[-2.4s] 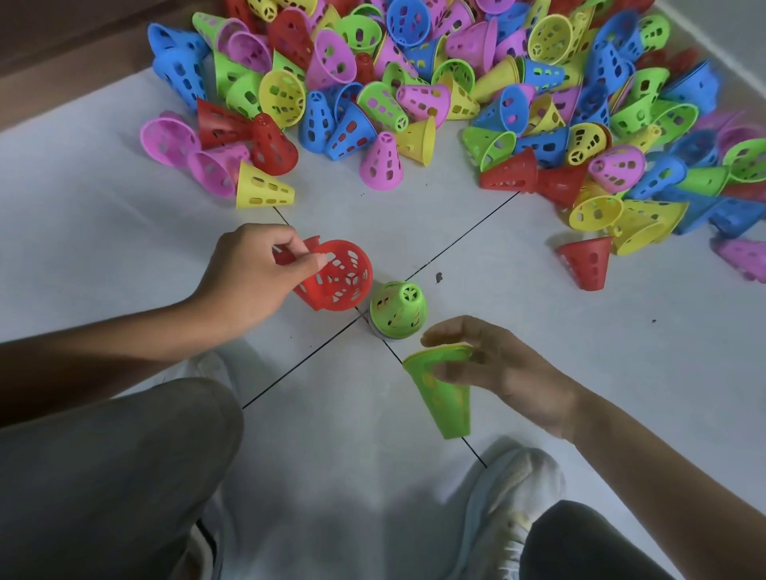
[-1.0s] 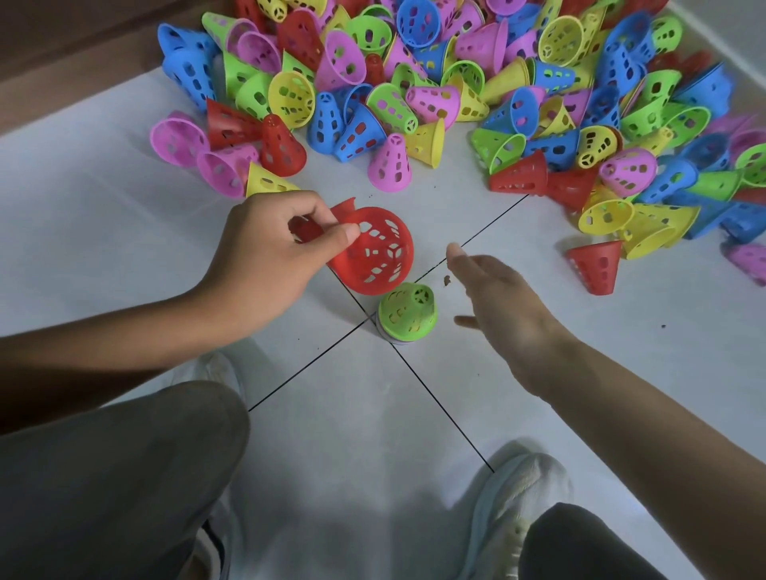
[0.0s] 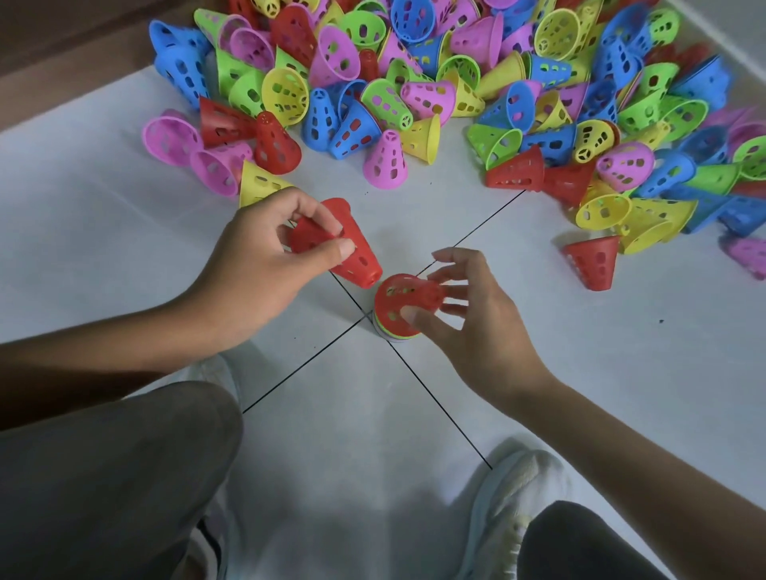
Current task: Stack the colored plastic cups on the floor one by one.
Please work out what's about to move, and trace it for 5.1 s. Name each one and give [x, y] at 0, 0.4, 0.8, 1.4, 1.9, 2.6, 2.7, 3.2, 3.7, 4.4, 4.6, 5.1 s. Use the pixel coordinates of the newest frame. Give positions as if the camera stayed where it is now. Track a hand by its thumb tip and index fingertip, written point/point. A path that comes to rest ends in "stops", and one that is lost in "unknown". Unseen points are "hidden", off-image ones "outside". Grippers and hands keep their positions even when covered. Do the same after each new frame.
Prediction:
red perforated cup: [407, 303] [395, 314] [395, 314] hidden hidden hidden hidden hidden hidden hidden hidden hidden
red perforated cup: [341, 243] [397, 262] [442, 286] [402, 300] [402, 300] [402, 300] [402, 300] [402, 300] [402, 300] [402, 300] hidden hidden
pink perforated cup: [385, 161] [385, 161] [385, 161] [385, 161] [385, 161] [380, 155] [383, 155] [402, 166] [454, 196] [429, 295] [415, 296] [401, 312]
green perforated cup: [387, 104] [387, 104] [387, 104] [387, 104] [387, 104] [387, 104] [381, 102] [405, 127] [456, 152] [435, 229] [428, 229] [469, 250]
yellow perforated cup: [260, 184] [260, 184] [260, 184] [260, 184] [260, 184] [265, 182] [263, 180] [287, 165] [341, 188] [346, 199] [338, 214] [329, 222]
yellow perforated cup: [421, 140] [421, 140] [421, 140] [421, 140] [421, 140] [421, 140] [434, 122] [435, 173] [496, 200] [490, 288] [478, 281] [495, 305]
pink perforated cup: [220, 167] [220, 167] [220, 167] [220, 167] [215, 161] [209, 151] [218, 144] [256, 183] [307, 235] [323, 268] [312, 279] [302, 287]
left hand: [354, 243]/[337, 232] [378, 262]/[375, 248] [355, 271]/[352, 256] [299, 208]/[297, 192] [279, 192]/[269, 159] [269, 207]/[269, 171] [268, 207]/[267, 170] [296, 190]/[291, 157] [346, 188]/[337, 184] [339, 187]/[336, 193] [327, 202]/[327, 207] [317, 211]/[319, 212]
right hand: [405, 312]/[433, 261] [404, 297]/[429, 255] [452, 301]/[476, 271] [440, 235]/[446, 220] [393, 156]/[412, 101] [377, 147]/[378, 116] [381, 150]/[380, 121] [403, 160]/[404, 144] [455, 184]/[460, 169] [434, 296]/[438, 263] [417, 297]/[426, 262] [493, 301]/[481, 284]

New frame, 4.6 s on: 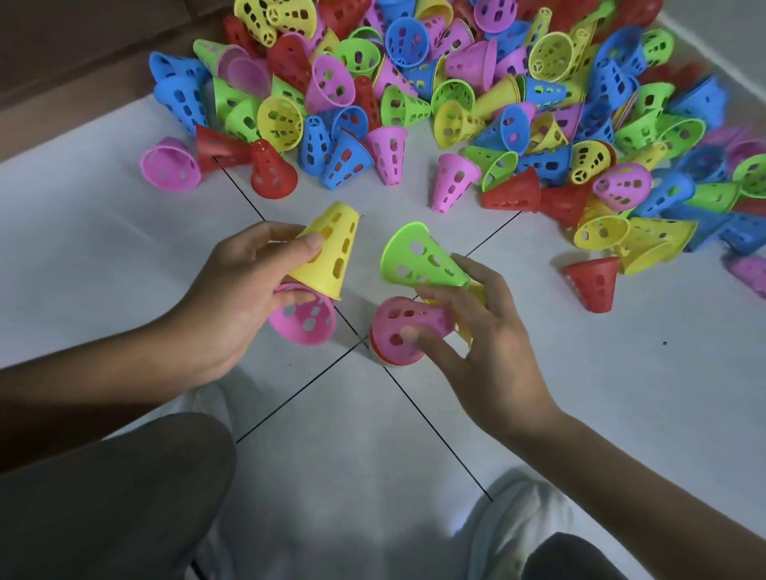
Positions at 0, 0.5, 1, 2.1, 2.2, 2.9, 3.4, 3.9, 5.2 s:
pink perforated cup: [408, 328] [393, 345] [393, 345] hidden hidden hidden hidden hidden hidden
green perforated cup: [420, 259] [462, 281] [418, 320] [405, 359] [405, 359] hidden hidden hidden hidden
yellow perforated cup: [327, 250] [318, 257] [326, 283] [408, 323] [405, 329] [396, 369] hidden hidden hidden
yellow perforated cup: [470, 313] [488, 339] [465, 355] [510, 360] [503, 355] [410, 329] [394, 345] [394, 345] hidden
pink perforated cup: [302, 315] [292, 321] [298, 348] [361, 320] [365, 315] [380, 266] [377, 265] [439, 267] [402, 331]
left hand: [315, 238]/[318, 239] [305, 248]/[309, 245] [323, 270]/[318, 268] [404, 341]/[409, 296] [402, 345]/[402, 301] [412, 339]/[411, 282] [406, 318]/[394, 292] [432, 355]/[424, 330] [332, 249]/[333, 246]
right hand: [409, 330]/[418, 293] [487, 334]/[474, 317] [464, 370]/[432, 354] [538, 340]/[539, 298] [535, 334]/[539, 288] [461, 296]/[451, 283] [475, 307]/[466, 297] [461, 271]/[444, 270] [433, 313]/[435, 286]

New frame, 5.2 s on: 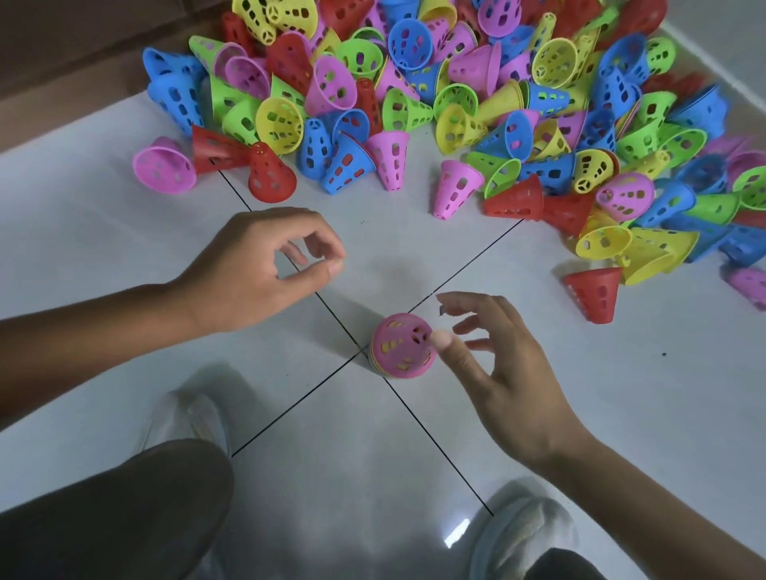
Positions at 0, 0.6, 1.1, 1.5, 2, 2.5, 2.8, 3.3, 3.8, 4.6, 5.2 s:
pink perforated cup: [389, 158] [389, 158] [389, 158] [389, 158] [419, 153] [417, 145] [413, 141] [406, 151] [401, 181] [443, 284] [417, 363]
blue cup with red cup inside: [347, 165] [347, 165] [347, 165] [369, 163] [372, 177] [376, 175] [379, 178] [368, 184] [358, 216] [369, 345] [360, 414]
pink perforated cup: [456, 188] [456, 188] [456, 188] [443, 185] [454, 178] [446, 164] [447, 158] [442, 169] [444, 207] [491, 312] [476, 329]
green perforated cup: [494, 172] [494, 172] [494, 172] [494, 172] [494, 172] [461, 144] [460, 133] [429, 145] [434, 177] [497, 256] [483, 264]
red perforated cup: [516, 200] [516, 200] [516, 200] [481, 195] [492, 192] [467, 191] hidden hidden hidden [556, 279] [545, 288]
left hand: [334, 263]/[336, 259] [347, 197]/[351, 169] [372, 179]/[373, 133] [377, 173]/[387, 136] [373, 174]/[400, 163] [384, 174]/[406, 167] [387, 179]/[408, 173] [375, 186]/[396, 178] [365, 217]/[388, 207] [369, 280]/[387, 274] [374, 351]/[384, 345]
right hand: [440, 331]/[441, 301] [478, 204]/[499, 167] [461, 188]/[479, 158] [463, 180]/[465, 185] [477, 180]/[479, 180] [468, 147]/[461, 156] [474, 143]/[467, 129] [449, 152]/[445, 134] [454, 194]/[455, 177] [511, 294]/[518, 278] [501, 308]/[506, 289]

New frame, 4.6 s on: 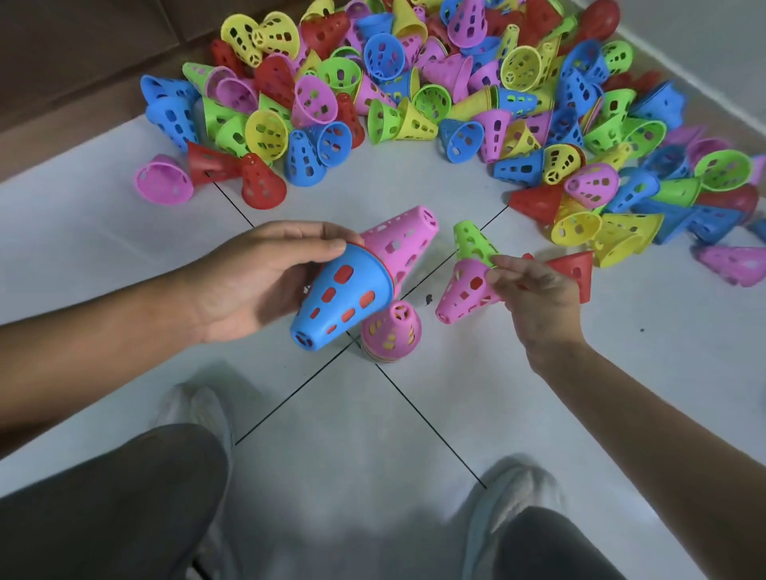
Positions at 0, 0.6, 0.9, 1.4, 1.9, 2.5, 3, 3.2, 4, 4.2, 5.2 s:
pink perforated cup: [401, 242] [390, 320] [383, 346] [383, 346] hidden hidden hidden hidden hidden hidden hidden
blue cup with red cup inside: [343, 298] [343, 370] [328, 364] [381, 315] [376, 340] [376, 340] [376, 340] hidden hidden hidden hidden
pink perforated cup: [467, 291] [453, 304] [455, 309] [459, 301] [453, 253] [406, 240] [371, 311] [377, 339] [377, 339] hidden hidden
green perforated cup: [474, 243] [457, 253] [459, 258] [466, 249] [468, 195] [443, 165] [464, 215] [443, 230] [384, 295] [390, 326] hidden
red perforated cup: [528, 259] [516, 269] [517, 273] [522, 268] [501, 272] [473, 256] [480, 270] [473, 275] [494, 274] [483, 274] [393, 322]
left hand: [349, 259]/[364, 252] [360, 328]/[370, 323] [337, 318]/[351, 319] [380, 275]/[386, 282] [388, 263]/[381, 276] [394, 270]/[394, 233] [364, 310]/[352, 298] [391, 308]/[376, 275] [383, 292]/[376, 261] [411, 321]/[402, 266] [395, 348]/[396, 274]
right hand: [488, 276]/[492, 261] [477, 288]/[481, 270] [479, 292]/[483, 273] [485, 285]/[489, 268] [487, 235]/[496, 217] [471, 224]/[479, 205] [500, 246]/[506, 234] [486, 264]/[490, 249] [527, 272]/[515, 251] [516, 274]/[509, 248] [436, 299]/[412, 307]

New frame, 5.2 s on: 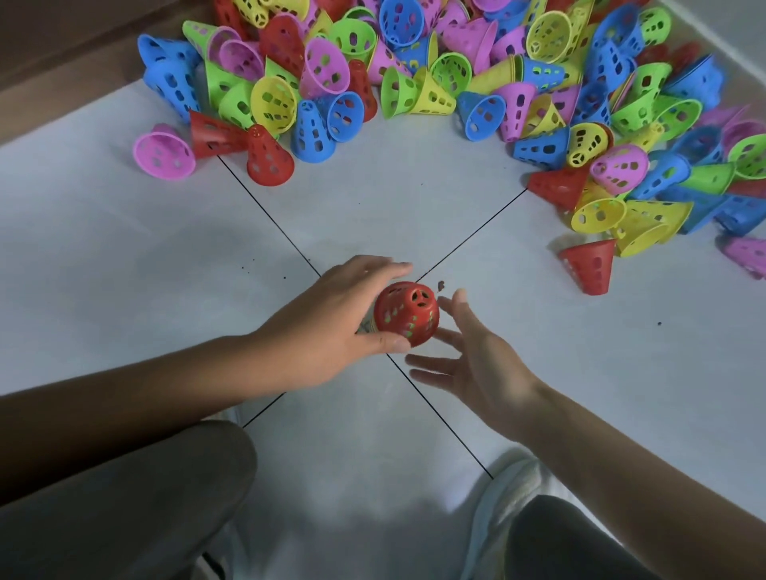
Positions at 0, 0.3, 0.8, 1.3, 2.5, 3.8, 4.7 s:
stack of colored cups: [403, 317] [388, 299] [346, 233] stops
red perforated cup: [407, 312] [391, 291] [347, 219] [346, 223] [346, 223] [346, 223] hidden
green perforated cup: [397, 93] [397, 93] [397, 93] [397, 93] [381, 105] [367, 176] hidden
yellow perforated cup: [431, 94] [431, 94] [431, 94] [431, 94] [398, 117] [394, 181] [342, 214]
pink perforated cup: [324, 68] [324, 68] [324, 68] [324, 68] [325, 76] [252, 100] outside
yellow perforated cup: [273, 104] [273, 104] [273, 104] [273, 104] [281, 82] [202, 71] hidden
red perforated cup: [269, 158] [269, 158] [269, 158] [269, 158] [282, 148] [243, 153] [96, 22]
left hand: [409, 339]/[412, 261] [310, 297]/[310, 250] [249, 186]/[245, 159] [277, 154]/[276, 102] [298, 148]/[322, 78] [257, 155]/[257, 99] [117, 8]/outside
right hand: [453, 289]/[426, 295] [417, 263]/[393, 277] [379, 200]/[356, 218] [392, 127]/[398, 79] [382, 123]/[367, 57] [363, 209]/[350, 145] [306, 142]/[330, 105]

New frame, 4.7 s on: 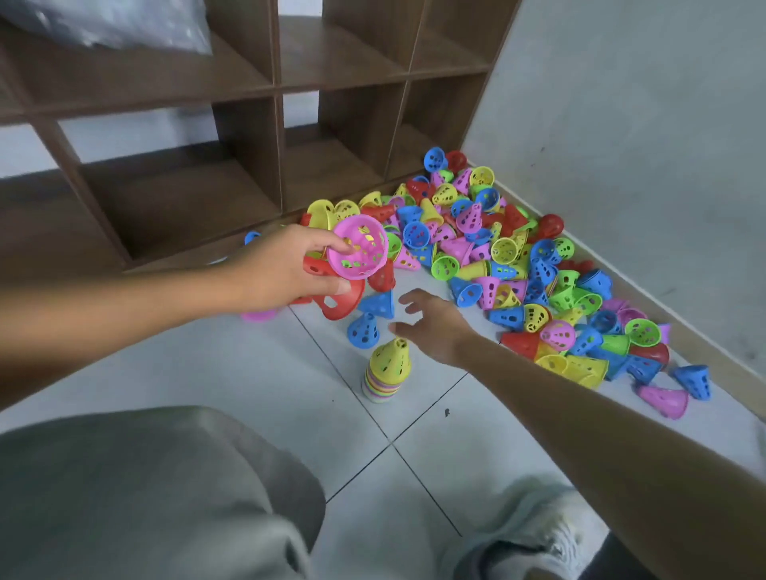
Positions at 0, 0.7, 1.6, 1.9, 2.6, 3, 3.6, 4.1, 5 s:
pink perforated cup: [357, 246] [510, 176] [452, 194] [445, 193] [444, 223] [426, 224] [438, 218] [445, 276] [392, 361]
yellow perforated cup: hidden [507, 115] [436, 157] [431, 168] [436, 200] [412, 197] hidden hidden hidden
red perforated cup: [335, 287] [481, 206] [412, 203] [404, 215] [404, 162] [383, 145] [419, 181] [413, 267] hidden
left hand: [351, 287]/[355, 250] [492, 221]/[498, 172] [422, 207]/[413, 168] [414, 224]/[413, 184] [418, 154]/[424, 140] [390, 137]/[399, 117] [421, 210]/[415, 185] [362, 260]/[366, 231] [283, 270]/[281, 262]
right hand: [390, 324]/[400, 303] [525, 174]/[490, 190] [466, 198]/[448, 205] [458, 191]/[437, 198] [450, 197]/[428, 209] [428, 197]/[407, 205] [442, 181]/[406, 185] [414, 273]/[453, 253] [411, 295]/[415, 299]

